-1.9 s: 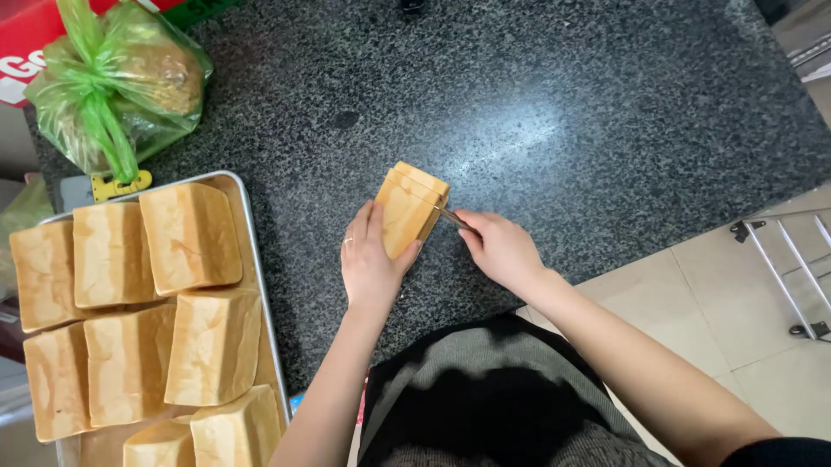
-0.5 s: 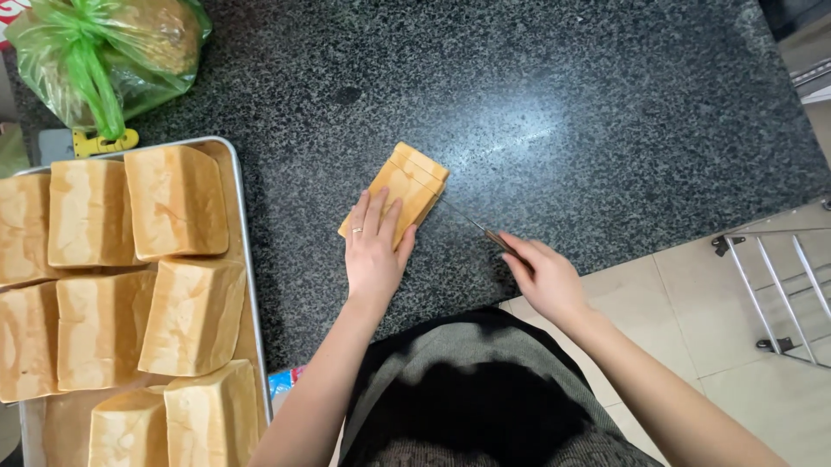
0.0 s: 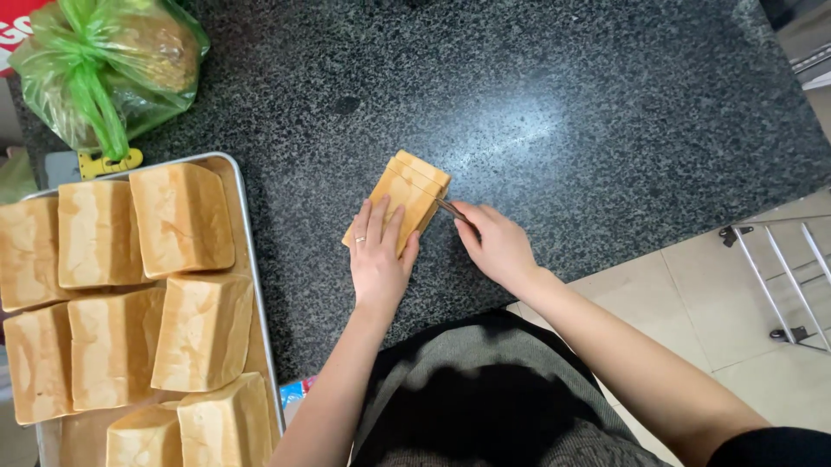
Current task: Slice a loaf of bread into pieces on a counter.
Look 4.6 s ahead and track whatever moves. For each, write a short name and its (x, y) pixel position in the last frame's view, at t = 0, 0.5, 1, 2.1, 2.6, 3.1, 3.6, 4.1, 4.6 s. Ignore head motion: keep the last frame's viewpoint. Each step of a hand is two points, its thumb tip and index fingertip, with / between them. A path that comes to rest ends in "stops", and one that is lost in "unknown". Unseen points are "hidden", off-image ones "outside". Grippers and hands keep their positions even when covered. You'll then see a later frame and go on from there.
knife with brown handle: (443, 204) (497, 240) (446, 205) (446, 205) (496, 243) (446, 207) (491, 237) (454, 211) (472, 224)
right hand: (457, 225)/(452, 208) (520, 268)/(511, 248) (465, 227)/(459, 211) (465, 228)/(460, 211) (517, 267)/(509, 247) (464, 229)/(459, 213) (512, 264)/(505, 245) (477, 235)/(470, 218) (494, 249)/(487, 230)

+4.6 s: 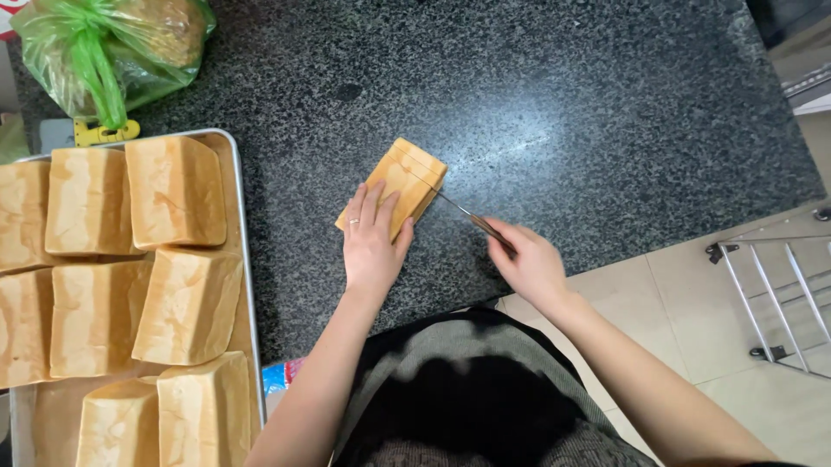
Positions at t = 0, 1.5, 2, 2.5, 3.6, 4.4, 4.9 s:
knife with brown handle: (470, 215) (486, 229) (441, 196) (483, 227) (477, 222) (441, 195) (487, 228)
right hand: (491, 241)/(485, 222) (502, 253)/(498, 233) (453, 213)/(446, 198) (496, 250)/(492, 231) (487, 242)/(485, 225) (451, 214)/(451, 199) (499, 250)/(496, 233)

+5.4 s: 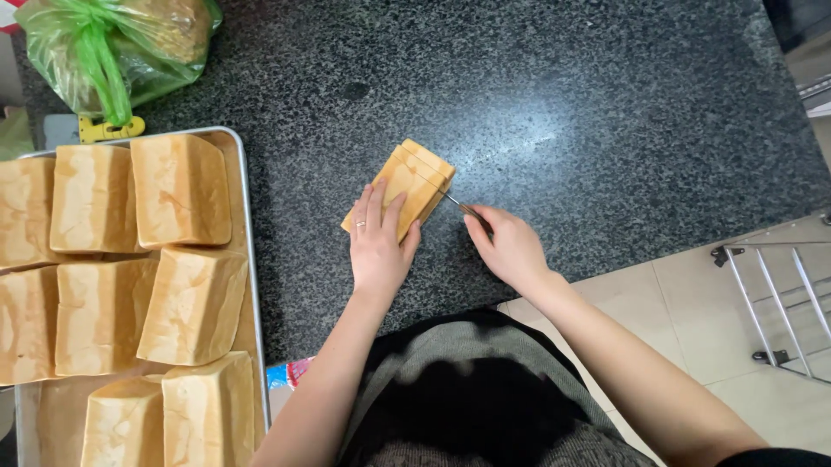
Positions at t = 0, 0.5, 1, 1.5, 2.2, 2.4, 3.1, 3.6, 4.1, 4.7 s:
knife with brown handle: (461, 206) (465, 211) (485, 225) (448, 198) (474, 219) (456, 204) (482, 224) (454, 201) (489, 231) (452, 199)
right hand: (470, 221)/(470, 212) (474, 226)/(473, 215) (496, 243)/(496, 231) (455, 216)/(459, 204) (487, 238)/(485, 224) (465, 224)/(465, 212) (493, 245)/(491, 230) (467, 224)/(466, 210) (502, 255)/(500, 238) (462, 220)/(462, 206)

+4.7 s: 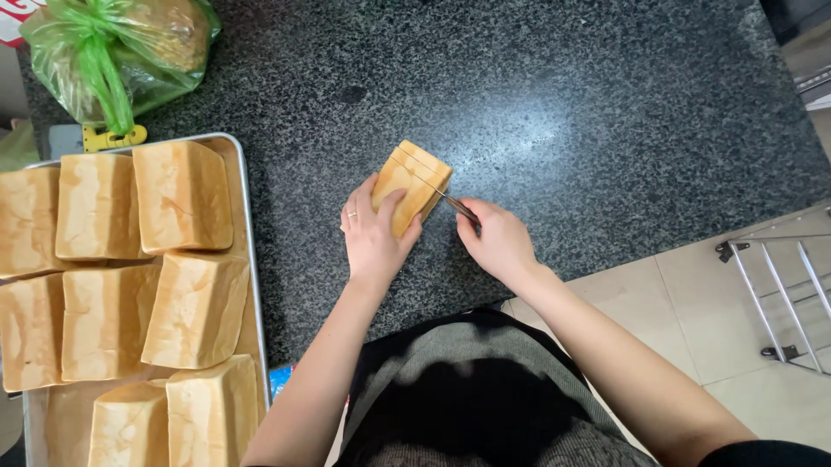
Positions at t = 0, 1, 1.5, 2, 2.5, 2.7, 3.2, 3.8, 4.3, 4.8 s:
knife with brown handle: (448, 198) (446, 196) (488, 228) (456, 202) (473, 220) (485, 232) (453, 199) (483, 225) (451, 199) (474, 216)
right hand: (457, 219)/(458, 205) (455, 217)/(454, 204) (502, 250)/(500, 231) (464, 219)/(464, 205) (481, 236)/(484, 223) (499, 247)/(499, 236) (459, 213)/(463, 204) (493, 240)/(494, 229) (461, 216)/(464, 206) (485, 232)/(485, 222)

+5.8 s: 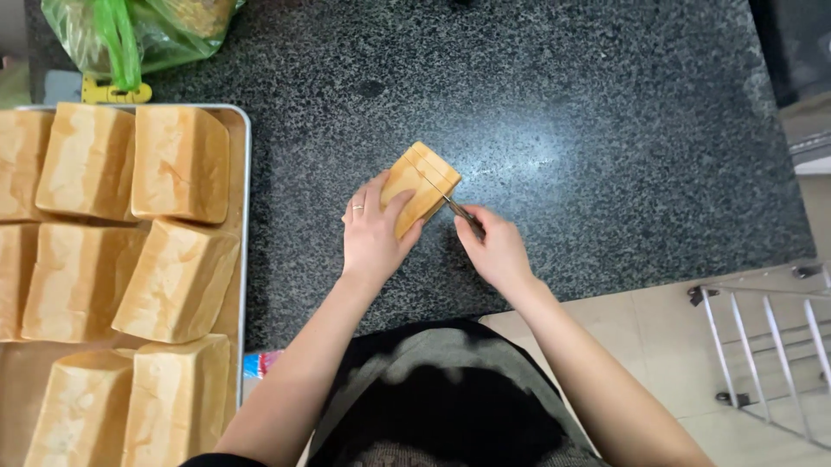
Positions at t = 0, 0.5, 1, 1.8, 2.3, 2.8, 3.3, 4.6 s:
knife with brown handle: (449, 201) (491, 242) (457, 204) (479, 215) (476, 211) (497, 230) (461, 192) (489, 218)
right hand: (456, 222)/(461, 213) (501, 260)/(500, 255) (465, 218)/(469, 216) (488, 228)/(493, 226) (489, 227)/(491, 228) (512, 244)/(512, 244) (475, 207)/(476, 207) (502, 236)/(503, 232)

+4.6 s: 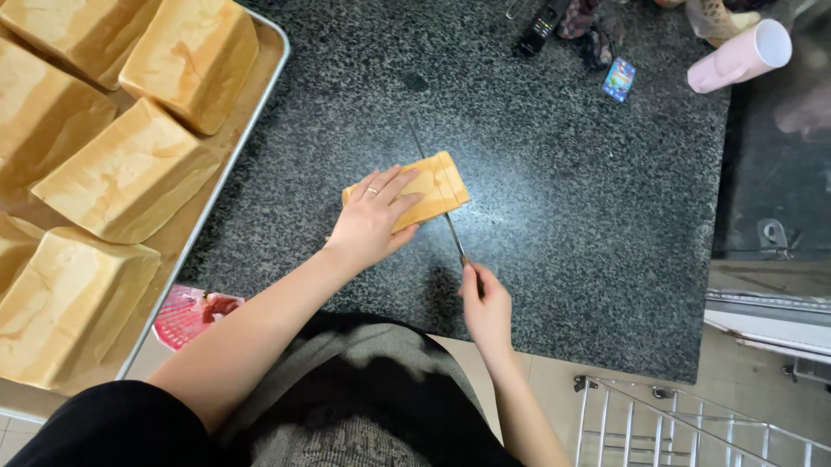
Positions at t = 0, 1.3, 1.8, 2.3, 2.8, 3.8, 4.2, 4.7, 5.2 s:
knife with brown handle: (461, 252) (466, 265) (456, 224) (458, 241) (461, 249) (462, 257) (454, 233) (455, 236) (466, 259)
right hand: (467, 272)/(465, 269) (471, 284)/(469, 280) (464, 247)/(462, 244) (462, 261)/(461, 257) (466, 269)/(465, 264) (466, 280)/(465, 274) (459, 253)/(459, 250) (460, 258)/(458, 254) (470, 282)/(468, 274)

